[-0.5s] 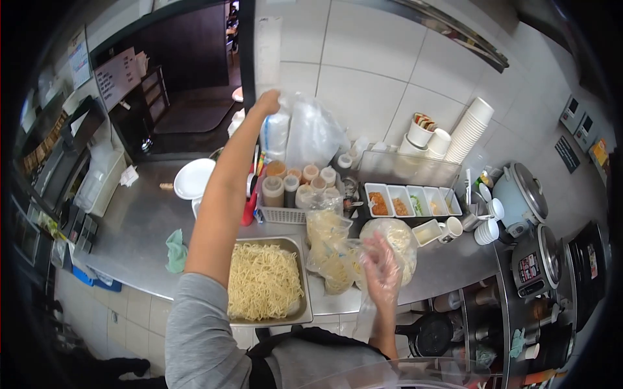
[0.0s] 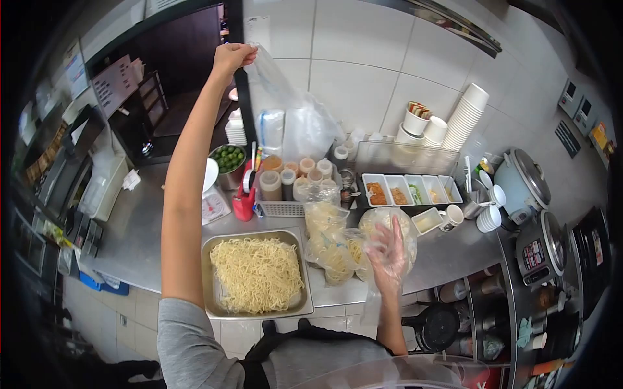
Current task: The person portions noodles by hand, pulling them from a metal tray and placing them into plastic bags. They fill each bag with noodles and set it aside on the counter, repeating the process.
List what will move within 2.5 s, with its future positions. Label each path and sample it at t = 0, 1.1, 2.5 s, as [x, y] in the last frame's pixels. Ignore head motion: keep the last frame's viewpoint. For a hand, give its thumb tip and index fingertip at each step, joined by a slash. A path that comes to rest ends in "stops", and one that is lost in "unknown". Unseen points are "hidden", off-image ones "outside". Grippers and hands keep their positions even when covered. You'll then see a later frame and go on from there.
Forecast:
clear plastic bag: [271, 82] [178, 225] [210, 287]
bunch of yellow noodles: [256, 273] [256, 273] [230, 264]
left hand: [251, 47]/[253, 50] [192, 270]/[189, 256] [229, 278]/[218, 247]
right hand: [366, 248]/[394, 217] [191, 254]/[189, 243] [244, 274]/[239, 243]

